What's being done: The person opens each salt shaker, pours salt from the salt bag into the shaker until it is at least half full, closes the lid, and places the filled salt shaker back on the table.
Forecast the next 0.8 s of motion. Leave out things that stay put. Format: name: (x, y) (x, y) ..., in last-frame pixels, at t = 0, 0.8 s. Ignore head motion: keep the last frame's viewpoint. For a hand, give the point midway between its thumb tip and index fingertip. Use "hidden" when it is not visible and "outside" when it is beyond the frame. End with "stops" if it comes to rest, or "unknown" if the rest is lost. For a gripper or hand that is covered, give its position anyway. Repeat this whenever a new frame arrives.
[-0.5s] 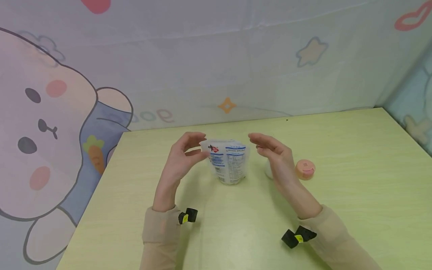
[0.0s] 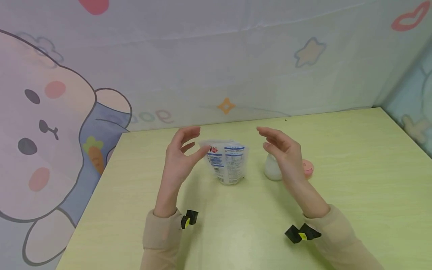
right hand: (258, 136) (277, 126)

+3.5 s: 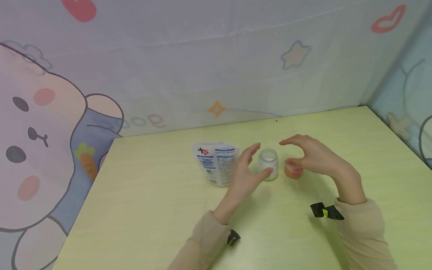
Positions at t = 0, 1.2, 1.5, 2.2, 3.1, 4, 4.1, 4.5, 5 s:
pink salt shaker lid: (294, 169) (292, 168) (292, 168) (292, 168) (292, 153) (279, 148) (278, 148) (272, 151) (269, 153)
right hand: (278, 152) (281, 165) (282, 166) (283, 166) (282, 150) (270, 145) (268, 145) (263, 149) (261, 150)

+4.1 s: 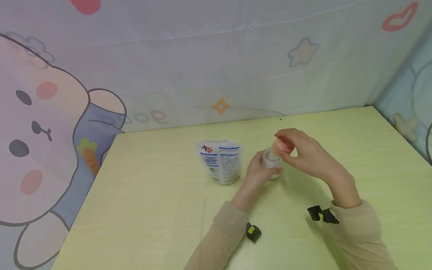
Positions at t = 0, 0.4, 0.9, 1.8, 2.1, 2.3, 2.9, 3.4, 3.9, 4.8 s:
pink salt shaker lid: (282, 148) (276, 150) stops
right hand: (273, 144) (267, 148) (265, 149) stops

